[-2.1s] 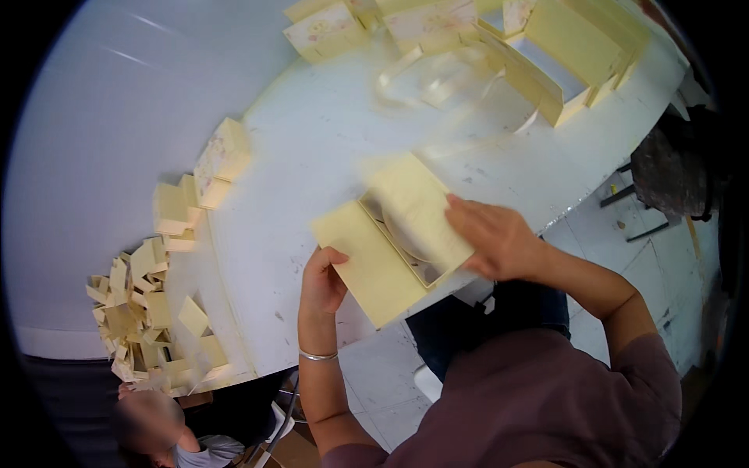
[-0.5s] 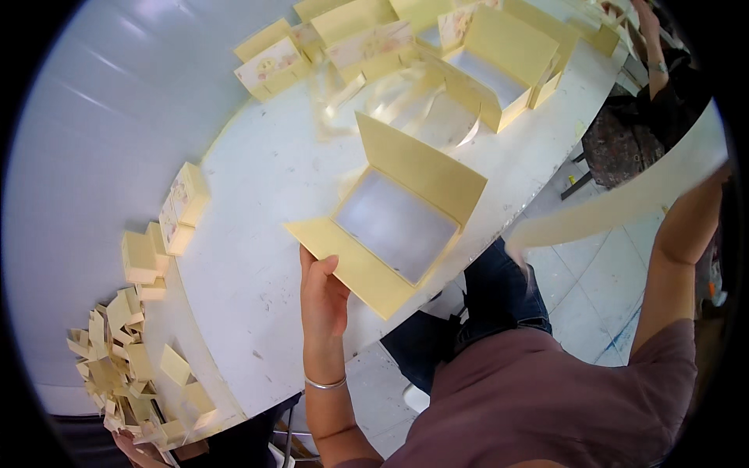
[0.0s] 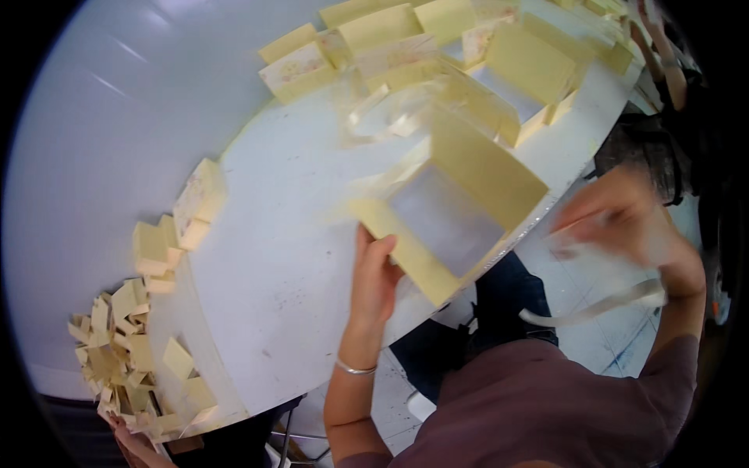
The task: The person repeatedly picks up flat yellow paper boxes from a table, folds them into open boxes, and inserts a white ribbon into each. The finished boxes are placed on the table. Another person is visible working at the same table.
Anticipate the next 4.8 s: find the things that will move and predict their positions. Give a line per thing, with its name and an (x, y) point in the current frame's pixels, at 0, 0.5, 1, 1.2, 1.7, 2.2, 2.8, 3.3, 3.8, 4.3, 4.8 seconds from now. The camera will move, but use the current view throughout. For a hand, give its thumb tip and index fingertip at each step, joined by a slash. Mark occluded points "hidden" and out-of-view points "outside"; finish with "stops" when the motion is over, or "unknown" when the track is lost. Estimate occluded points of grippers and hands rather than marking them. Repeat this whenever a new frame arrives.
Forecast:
yellow paper gift box: (451, 213) (460, 201) (450, 203) (443, 213) (452, 198) (440, 193) (440, 193) (416, 203) (419, 197) (423, 196) (427, 199)
white satin ribbon: (609, 304) (501, 223) (500, 250) (503, 252) (479, 226) (503, 142) (435, 197) (444, 224) (452, 219) (445, 225) (422, 179)
left hand: (393, 236)/(386, 208) (405, 242)/(395, 207) (383, 265)/(370, 236) (366, 257)/(363, 242) (387, 221)/(381, 220) (322, 260)/(321, 266) (379, 243)/(303, 224) (373, 226)/(351, 192) (373, 228)/(352, 193) (365, 219)/(352, 194) (423, 266)/(412, 251)
right hand: (589, 213)/(570, 213) (450, 187)/(451, 191) (442, 208)/(440, 211) (433, 210)/(432, 214) (462, 210)/(428, 194) (654, 70)/(622, 60) (459, 121)/(444, 133) (468, 202)/(467, 203) (475, 194)/(467, 199) (468, 199)/(458, 204) (462, 203)/(457, 209)

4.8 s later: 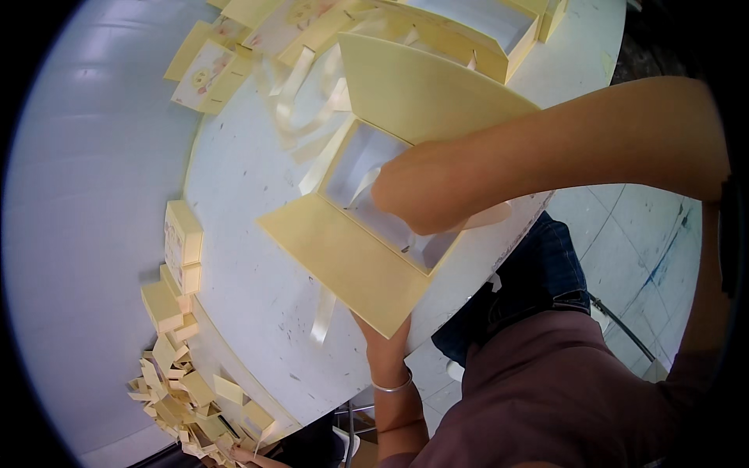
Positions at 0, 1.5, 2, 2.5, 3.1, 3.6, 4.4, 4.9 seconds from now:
yellow paper gift box: (392, 187) (391, 179) (437, 144) outside (414, 6) stops
yellow paper gift box: (184, 232) (184, 232) (184, 232) (184, 232) (184, 232) (214, 236) (324, 281) (347, 302)
white satin ribbon: (372, 181) (329, 311) (357, 308) (374, 77) stops
left hand: (408, 280)/(390, 266) (372, 286)/(363, 278) (330, 350)/(331, 352) (288, 243)/(285, 239) (263, 266)/(272, 263) (256, 285)/(259, 285) (287, 300)/(272, 269) (323, 346)/(327, 309)
right hand: (430, 204)/(427, 208) (428, 236)/(418, 231) (477, 224)/(486, 203) (474, 52)/(469, 1) (222, 247)/(197, 241) (239, 211)/(220, 224) (400, 314)/(375, 295) (427, 323)/(407, 276)

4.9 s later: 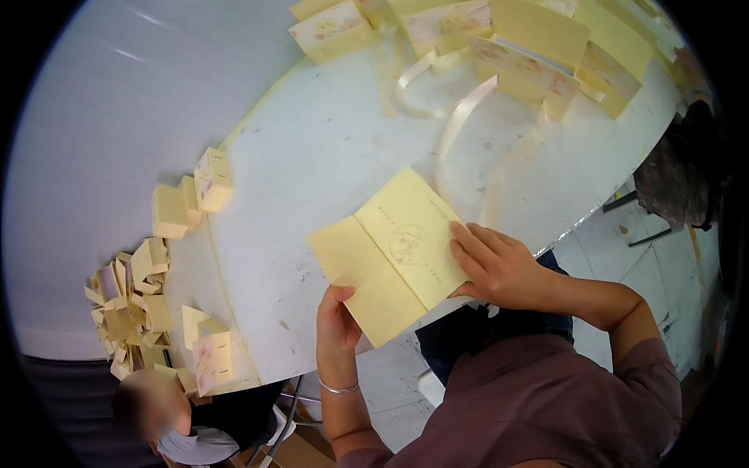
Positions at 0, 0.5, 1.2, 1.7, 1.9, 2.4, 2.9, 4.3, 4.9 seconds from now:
yellow paper gift box: (396, 252) (416, 228) (407, 223) (430, 216) (437, 218) (429, 222) (427, 217) (392, 219) (400, 209)
white satin ribbon: hidden (425, 233) (407, 230) (575, 287) (527, 273) (502, 261) (501, 258) (420, 179) (478, 243)
left hand: (349, 290)/(361, 261) (355, 282)/(365, 254) (361, 257)/(316, 228) (362, 253)/(347, 218) (364, 259)/(359, 222) (357, 274)/(341, 234) (346, 252)/(349, 233) (275, 303)/(253, 295) (348, 270)/(296, 225)
right hand: (455, 295)/(459, 244) (537, 178)/(530, 155) (432, 198)/(418, 196) (551, 223)/(514, 186) (418, 223)/(411, 223) (405, 220)/(403, 223) (395, 218)/(389, 216) outside (432, 224)/(430, 226)

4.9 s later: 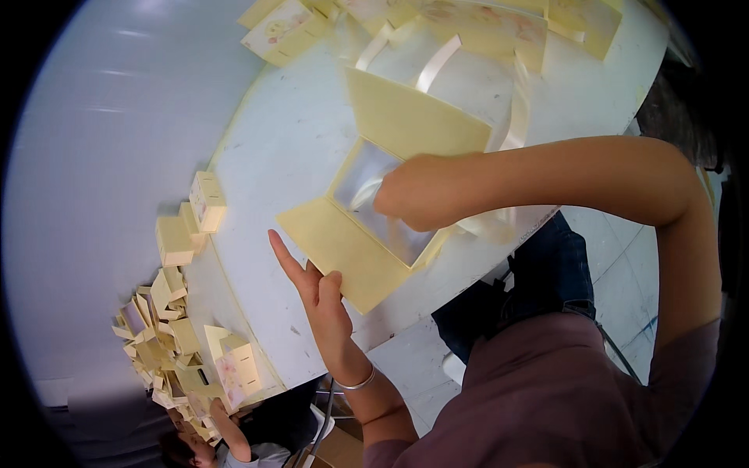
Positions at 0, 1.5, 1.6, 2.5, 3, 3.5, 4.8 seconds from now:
yellow paper gift box: (384, 197) (388, 198) (388, 199) (420, 159) (481, 22) (440, 37) (440, 37)
yellow paper gift box: (207, 201) (207, 201) (207, 201) (207, 201) (207, 201) (207, 201) (339, 253)
white satin ribbon: (468, 222) (483, 209) (487, 209) (331, 264) (326, 225) (397, 196) (397, 196)
left hand: (333, 273)/(277, 236) (370, 278)/(338, 257) (375, 280)/(347, 260) (309, 315)/(308, 318) (345, 221)/(333, 211) (270, 236)/(272, 233) (338, 324)/(290, 293)
right hand: (416, 210)/(414, 211) (439, 223)/(439, 226) (438, 223)/(439, 226) (463, 237)/(431, 179) (518, 93)/(496, 53) (272, 194)/(242, 189) (350, 238)/(341, 206)

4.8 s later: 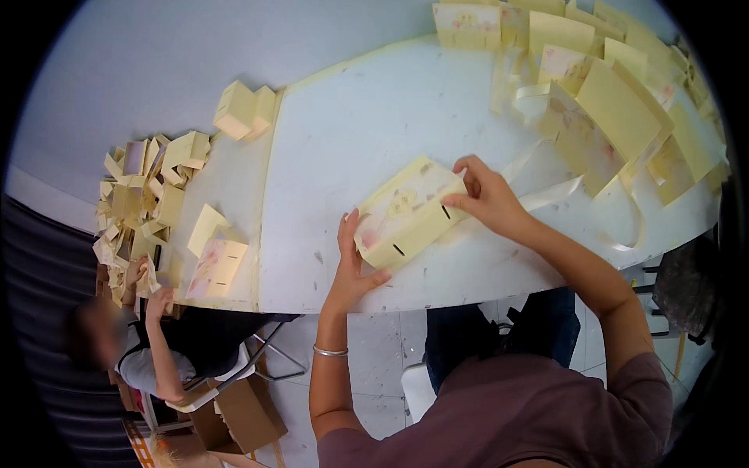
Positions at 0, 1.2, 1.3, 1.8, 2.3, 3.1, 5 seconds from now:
yellow paper gift box: (410, 213) (445, 208) (456, 215) (458, 224) (456, 234) (500, 197) (540, 174)
left hand: (390, 267)/(359, 215) (429, 219)/(390, 193) (442, 226)/(404, 193) (410, 264)/(422, 198) (417, 253)/(429, 200) (456, 119)/(441, 137) (460, 224)/(495, 244)
right hand: (450, 202)/(457, 174) (498, 192)/(486, 153) (505, 220)/(506, 174) (504, 214)/(506, 200) (498, 254)/(496, 211) (484, 224)/(488, 217) unknown

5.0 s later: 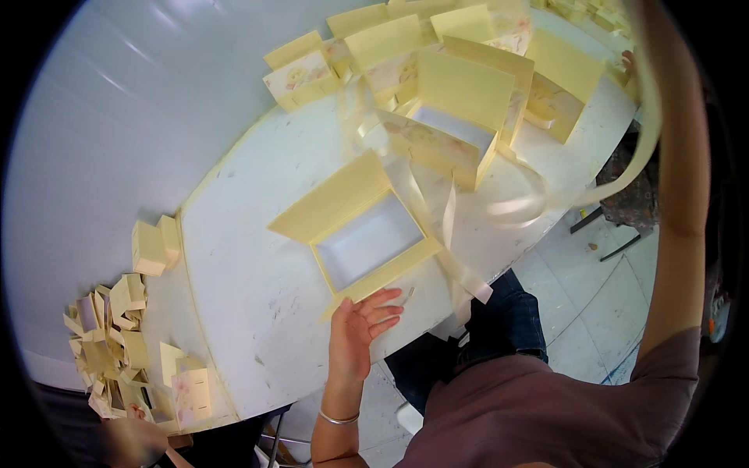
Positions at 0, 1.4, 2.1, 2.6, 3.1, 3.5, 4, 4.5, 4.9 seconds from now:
yellow paper gift box: (365, 238) (389, 249) (377, 243) (363, 252) (363, 252) (363, 252) (361, 246) stops
white satin ribbon: hidden (513, 185) (512, 185) (449, 166) (455, 192) (363, 260) (339, 288) (357, 253) (359, 240)
left hand: (336, 302)/(384, 297) (281, 333)/(299, 330) (354, 293)/(344, 285) (292, 302)/(295, 311) (284, 336)/(287, 343) (270, 349)/(260, 342) (333, 330)/(337, 308) (314, 333)/(331, 334) (311, 336)/(329, 338)

